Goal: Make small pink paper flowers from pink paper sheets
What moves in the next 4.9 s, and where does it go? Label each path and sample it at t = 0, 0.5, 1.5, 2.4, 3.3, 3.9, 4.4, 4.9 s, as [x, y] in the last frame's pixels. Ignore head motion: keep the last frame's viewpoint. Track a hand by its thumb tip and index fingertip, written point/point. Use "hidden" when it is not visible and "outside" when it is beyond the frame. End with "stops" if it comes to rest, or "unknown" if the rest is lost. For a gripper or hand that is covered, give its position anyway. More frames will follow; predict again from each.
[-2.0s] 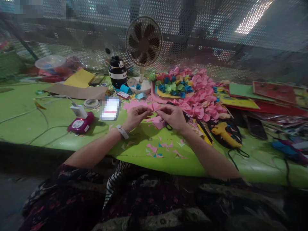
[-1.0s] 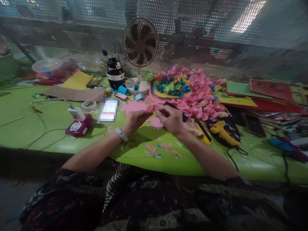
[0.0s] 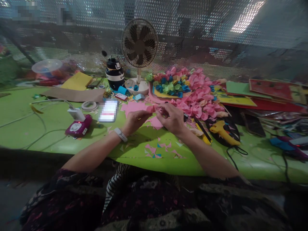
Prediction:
small pink paper flower: [152, 109] [152, 110] [151, 107] [154, 102] [177, 88] hidden hidden hidden
pink paper square: [156, 123] [156, 123] [156, 123] [156, 123] [156, 123] [156, 123] [154, 121] [153, 110]
left hand: [151, 116]/[151, 114] [151, 116]/[151, 115] [147, 113]/[148, 111] [145, 111]/[150, 105] [146, 115]/[153, 111] [152, 125]/[154, 123] [147, 110]/[145, 110] [148, 109]/[146, 116]
right hand: [157, 111]/[155, 108] [157, 110]/[156, 109] [161, 107]/[161, 103] [160, 108]/[161, 108] [174, 93]/[174, 94] [178, 117]/[179, 118] [155, 127]/[160, 127] [160, 117]/[159, 119]

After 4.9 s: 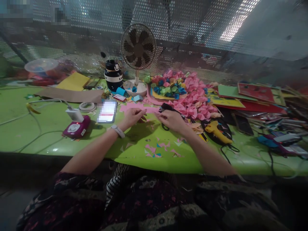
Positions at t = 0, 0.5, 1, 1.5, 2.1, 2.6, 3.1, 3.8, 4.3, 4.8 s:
left hand: [147, 110]/[145, 117] [150, 112]/[154, 112] [153, 119]/[155, 108] [153, 120]/[156, 108] [153, 119]/[155, 108] [155, 120]/[155, 119] [155, 120]/[152, 123] [152, 122]/[149, 123] [151, 113]/[152, 115] [151, 114]/[148, 119]
right hand: [159, 117]/[158, 120] [154, 118]/[155, 120] [155, 117]/[158, 118] [154, 117]/[157, 119] [154, 118]/[158, 118] [156, 114]/[160, 116] [152, 121]/[154, 123] [155, 122]/[158, 123] [155, 115]/[158, 119] [158, 118]/[156, 110]

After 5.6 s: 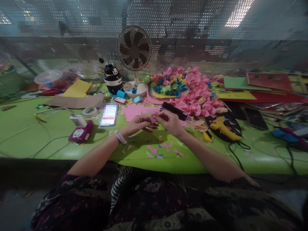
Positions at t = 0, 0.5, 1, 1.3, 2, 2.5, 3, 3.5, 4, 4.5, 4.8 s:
pink paper square: [153, 119] [153, 118] [154, 120] [153, 122] [153, 125] [153, 125] [153, 124] [145, 117] [147, 117] [144, 114] [143, 111]
black-handled scissors: [166, 125] [166, 125] [166, 125] [166, 125] [166, 125] [166, 125] [166, 125] [166, 125] [167, 122] [163, 114] [156, 117]
left hand: [155, 123]/[156, 123] [154, 121]/[157, 124] [155, 122]/[156, 126] [156, 125]/[155, 128] [155, 130]/[153, 133] [154, 125]/[151, 128] [154, 126]/[153, 128] [146, 114]/[144, 115] [149, 116]/[147, 117] [146, 111]/[143, 114] [143, 108]/[142, 111]
right hand: [154, 117]/[156, 119] [153, 118]/[155, 120] [154, 117]/[157, 120] [152, 119]/[157, 123] [150, 123]/[154, 130] [151, 120]/[156, 127] [151, 122]/[160, 128] [169, 120]/[172, 121] [170, 127]/[172, 125] [164, 122]/[165, 120] [152, 122]/[159, 122]

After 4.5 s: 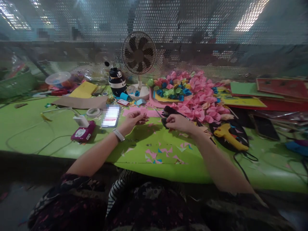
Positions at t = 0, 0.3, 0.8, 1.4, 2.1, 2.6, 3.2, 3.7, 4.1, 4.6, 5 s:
black-handled scissors: [163, 119] [157, 121] stops
right hand: [165, 126]/[166, 124] [153, 126]/[160, 126] [151, 129]/[157, 128] [151, 127]/[155, 129] [152, 126]/[156, 129] [152, 125]/[156, 129] [153, 125]/[155, 129] [153, 124]/[155, 129] [154, 125]/[156, 129] stops

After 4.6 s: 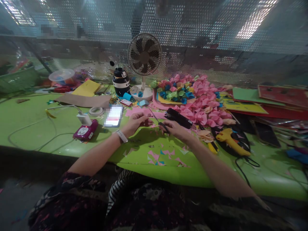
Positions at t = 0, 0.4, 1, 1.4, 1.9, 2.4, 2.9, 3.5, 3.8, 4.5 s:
black-handled scissors: [160, 124] [160, 124] [160, 125] [161, 124] [161, 124] [161, 123] [161, 122] [160, 123] [164, 121] [169, 125]
left hand: [152, 115]/[148, 118] [150, 112]/[148, 116] [151, 113]/[149, 117] [151, 115]/[149, 118] [151, 115]/[148, 117] [150, 113]/[146, 116] [150, 117]/[149, 117] [152, 121]/[153, 120] [151, 121]/[152, 120] [148, 112]/[147, 113]
right hand: [157, 126]/[162, 132] [156, 126]/[161, 132] [157, 127]/[162, 131] [157, 128]/[162, 132] [156, 126]/[161, 131] [158, 126]/[163, 130] [163, 126]/[166, 128] [161, 126]/[164, 127] [164, 125]/[165, 125] [179, 115]/[176, 113]

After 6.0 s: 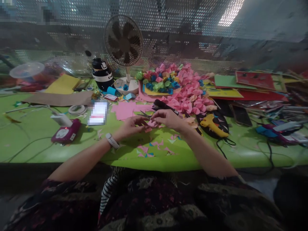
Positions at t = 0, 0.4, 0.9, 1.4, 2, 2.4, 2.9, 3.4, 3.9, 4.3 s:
pink paper square: [152, 123] [153, 124] [146, 121] [146, 119] [147, 119] [146, 120] [135, 111] [145, 114] [146, 119] [146, 119]
left hand: [150, 128]/[150, 121] [117, 101]/[129, 102] [139, 108]/[145, 115] [146, 119]/[145, 117] [148, 125]/[148, 111] [147, 123]/[148, 111] [140, 113]/[138, 105] [144, 118]/[143, 109] [146, 122]/[146, 114] [146, 121]/[145, 113]
right hand: [153, 120]/[152, 121] [158, 124]/[154, 114] [151, 122]/[148, 122] [145, 123]/[146, 123] [146, 119]/[148, 121] [146, 119]/[148, 121] [153, 137]/[153, 135] [148, 116]/[150, 116] [146, 119]/[150, 121] [145, 119]/[149, 122]

